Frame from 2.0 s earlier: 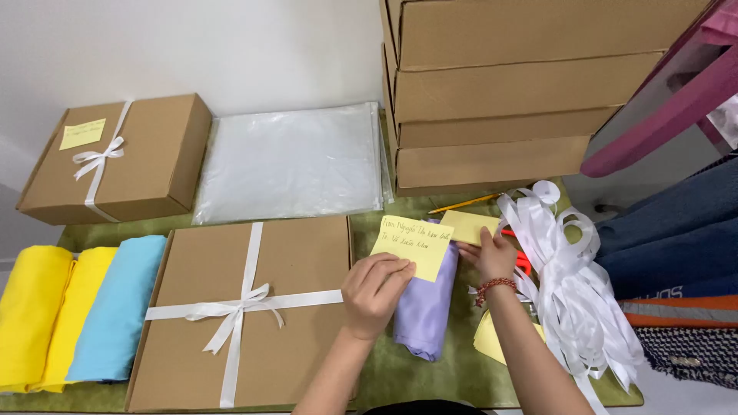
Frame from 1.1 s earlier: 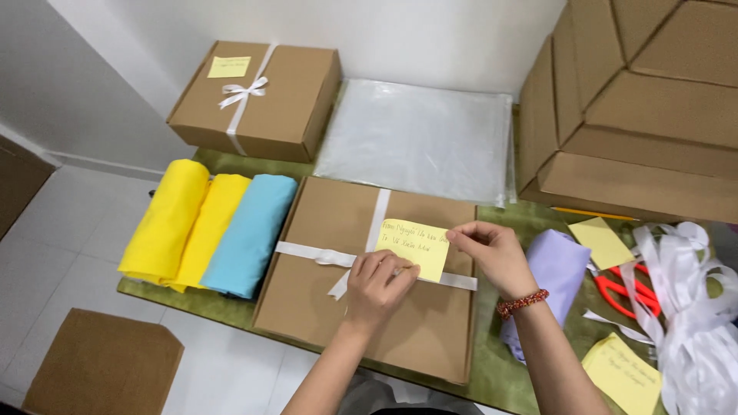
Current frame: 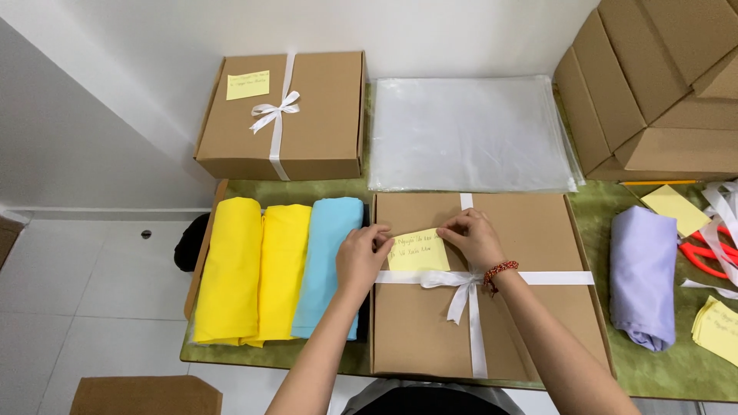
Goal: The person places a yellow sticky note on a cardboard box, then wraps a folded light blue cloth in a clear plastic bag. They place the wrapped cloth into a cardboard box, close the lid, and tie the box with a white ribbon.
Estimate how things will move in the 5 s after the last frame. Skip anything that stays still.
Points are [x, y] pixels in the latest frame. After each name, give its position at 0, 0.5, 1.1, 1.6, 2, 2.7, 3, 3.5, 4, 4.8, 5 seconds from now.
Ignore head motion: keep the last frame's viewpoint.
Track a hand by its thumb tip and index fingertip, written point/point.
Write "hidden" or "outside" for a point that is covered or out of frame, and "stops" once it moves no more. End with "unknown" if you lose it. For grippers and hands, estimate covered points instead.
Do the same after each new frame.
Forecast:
cardboard box with crossed white ribbon: [482, 284] [482, 284] [482, 284] [482, 284] [482, 284] [482, 284] [475, 279] [482, 284] [482, 287] [417, 176] [332, 126]
left hand: [391, 244]/[389, 232] [394, 247]/[394, 235] [418, 277]/[421, 252] [421, 270]/[403, 241] [410, 273]/[386, 244] [401, 261]/[384, 238] [403, 261]/[385, 236] [386, 279]/[372, 256] [386, 338]/[375, 337] [259, 224]/[285, 220] [164, 145]/[195, 168]
right hand: [439, 233]/[442, 229] [435, 240]/[445, 233] [415, 267]/[417, 238] [417, 270]/[419, 241] [433, 261]/[441, 235] [535, 267]/[554, 241] [566, 279]/[589, 258] [583, 273]/[605, 256] [595, 307]/[585, 313] [551, 203]/[540, 198] [454, 142]/[457, 147]

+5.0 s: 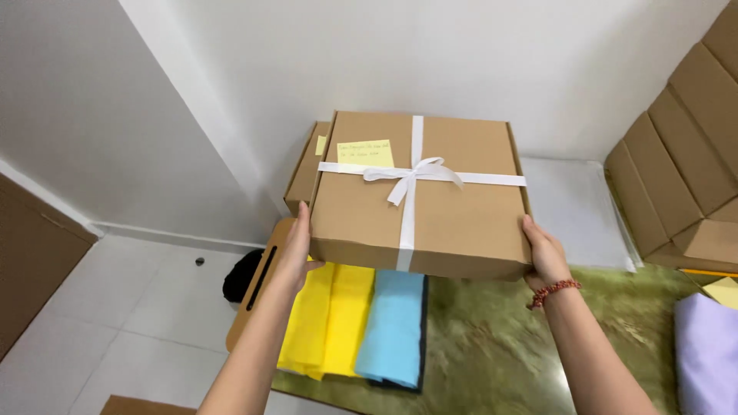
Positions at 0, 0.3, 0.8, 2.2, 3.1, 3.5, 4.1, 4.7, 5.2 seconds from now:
cardboard box with crossed white ribbon: [416, 190] [362, 152] [359, 144] [357, 149] stops
clear plastic zip bag: [565, 213] [565, 213] [565, 213] [565, 213] [532, 206] [527, 207] [539, 228] [563, 257] [555, 268]
left hand: [306, 193]/[307, 212] [260, 139]/[268, 161] [275, 147]/[278, 163] [355, 195]/[354, 203] [524, 294]/[527, 292] [528, 294]/[531, 291] [529, 282]/[524, 286] [579, 351]/[583, 373] [562, 359]/[567, 371]
right hand: [521, 215]/[520, 220] [445, 171]/[448, 182] [429, 160]/[436, 168] [537, 264]/[537, 265] [634, 262]/[632, 265] [619, 253]/[625, 259] [614, 304]/[612, 312] [571, 335]/[568, 361] [559, 356]/[558, 369]

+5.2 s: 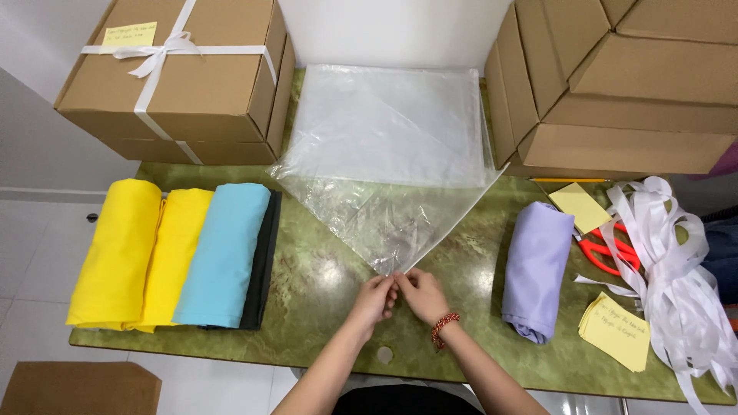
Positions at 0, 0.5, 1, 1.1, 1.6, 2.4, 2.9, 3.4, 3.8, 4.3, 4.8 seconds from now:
clear plastic zip bag: [386, 188] [380, 186] [392, 182] [396, 179] [412, 176] [399, 176] stops
left hand: [394, 277]/[399, 287] [375, 270]/[376, 279] [365, 253]/[365, 264] [354, 248]/[354, 259] [382, 254]/[379, 270] [382, 256]/[375, 245] [396, 269]/[398, 259] [397, 269]/[400, 254] [400, 261]/[405, 253] [390, 258]/[400, 251] [380, 256]/[401, 231]
right hand: [393, 274]/[394, 286] [419, 253]/[418, 263] [492, 219]/[486, 227] [510, 215]/[504, 222] [528, 224]/[527, 239] [447, 242]/[447, 245] [450, 239]/[450, 246] [450, 237]/[450, 245] [452, 237]/[452, 245] [429, 249]/[425, 262] [399, 254]/[401, 233]

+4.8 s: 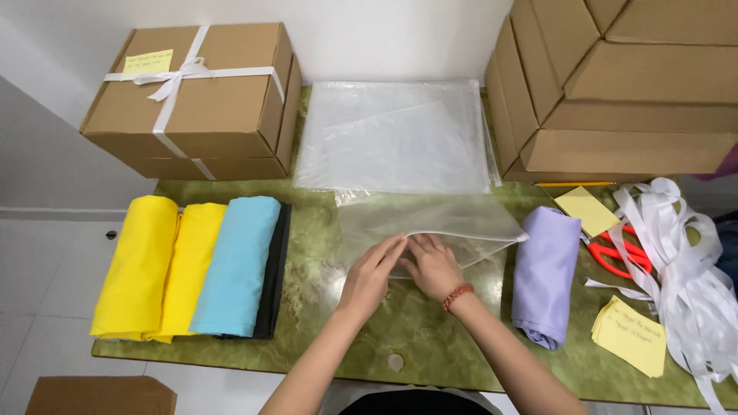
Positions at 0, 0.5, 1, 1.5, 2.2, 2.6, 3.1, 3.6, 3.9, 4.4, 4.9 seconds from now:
clear plastic zip bag: [406, 187] [395, 178] [395, 181] [378, 187] [378, 187] [378, 187] [378, 184] [379, 183] [379, 182] [383, 183] [409, 167]
folded light blue cloth: [236, 266] [236, 266] [236, 266] [249, 263] [276, 239] [403, 229] [442, 239] [447, 247] [445, 245] [435, 253] [447, 274]
left hand: [385, 265]/[404, 240] [363, 248]/[374, 222] [364, 272]/[375, 254] [218, 259]/[212, 258] [274, 244]/[265, 232] [367, 246]/[367, 248] [345, 289]/[355, 269] [354, 271]/[355, 269] [352, 268]/[352, 270] [354, 254]/[364, 254] [375, 240]/[390, 197]
right hand: [404, 263]/[406, 243] [365, 207]/[362, 159] [377, 264]/[378, 260] [264, 261]/[279, 257] [282, 226]/[297, 234] [398, 223]/[402, 230] [440, 236]/[442, 237] [440, 243]/[444, 241] [441, 242]/[444, 243] [431, 256]/[434, 250] [447, 283]/[443, 263]

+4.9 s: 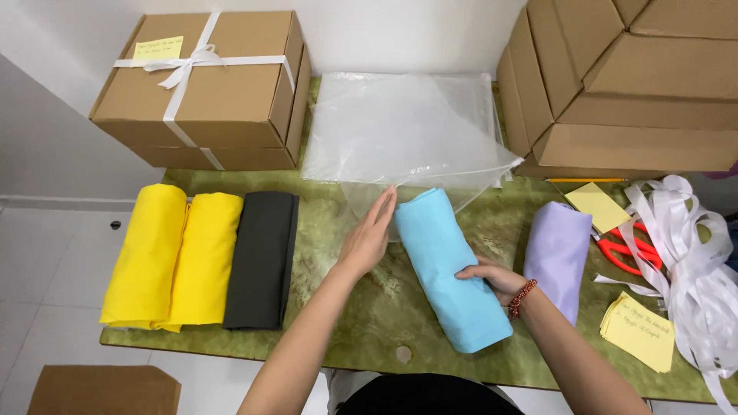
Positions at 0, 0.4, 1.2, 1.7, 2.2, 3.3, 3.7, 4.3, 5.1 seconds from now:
clear plastic zip bag: [415, 161] [432, 185] [428, 193] [421, 195] [411, 201] [393, 214] [396, 212] [396, 216] [391, 205]
folded light blue cloth: [451, 270] [448, 225] [415, 167] [396, 134] [386, 155] stops
left hand: [380, 234]/[396, 191] [384, 259]/[427, 227] [375, 226]/[358, 221] [370, 247]/[351, 211] [345, 239]/[334, 228] [329, 267]/[315, 247] [372, 214]/[360, 191] [375, 214]/[365, 189] [379, 169]/[366, 134]
right hand: [451, 278]/[448, 259] [450, 218]/[442, 226] [402, 173]/[391, 173] [381, 143]/[384, 141] [382, 186]/[381, 176] [415, 205]/[416, 181] [367, 218]/[363, 188] [400, 203]/[400, 185] [390, 136]/[397, 121]

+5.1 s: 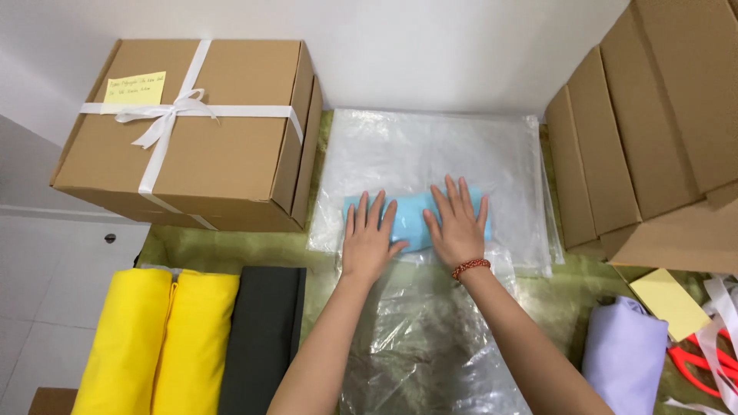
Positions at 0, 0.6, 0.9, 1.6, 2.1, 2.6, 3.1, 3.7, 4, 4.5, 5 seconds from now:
clear plastic zip bag: [422, 297] [423, 292] [423, 307] [429, 317] [432, 328] [437, 369] [439, 362] [425, 340] [430, 318] [430, 304] [434, 327]
left hand: [407, 245]/[394, 202] [420, 293]/[401, 255] [398, 316]/[387, 283] [410, 398]/[396, 357] outside/[432, 379] outside/[527, 399] [532, 391]/[523, 388] [492, 370]/[476, 370] [439, 397]/[425, 396] [361, 408]/[352, 409] [322, 349]/[329, 343]
right hand: [424, 210]/[433, 187] [422, 268]/[435, 233] [423, 305]/[424, 274] [459, 378]/[464, 341] [525, 399]/[522, 381] [551, 404]/[545, 383] [531, 375]/[529, 380] [499, 338]/[494, 349] [544, 304]/[535, 308] [566, 288]/[557, 295] [560, 324]/[545, 324]

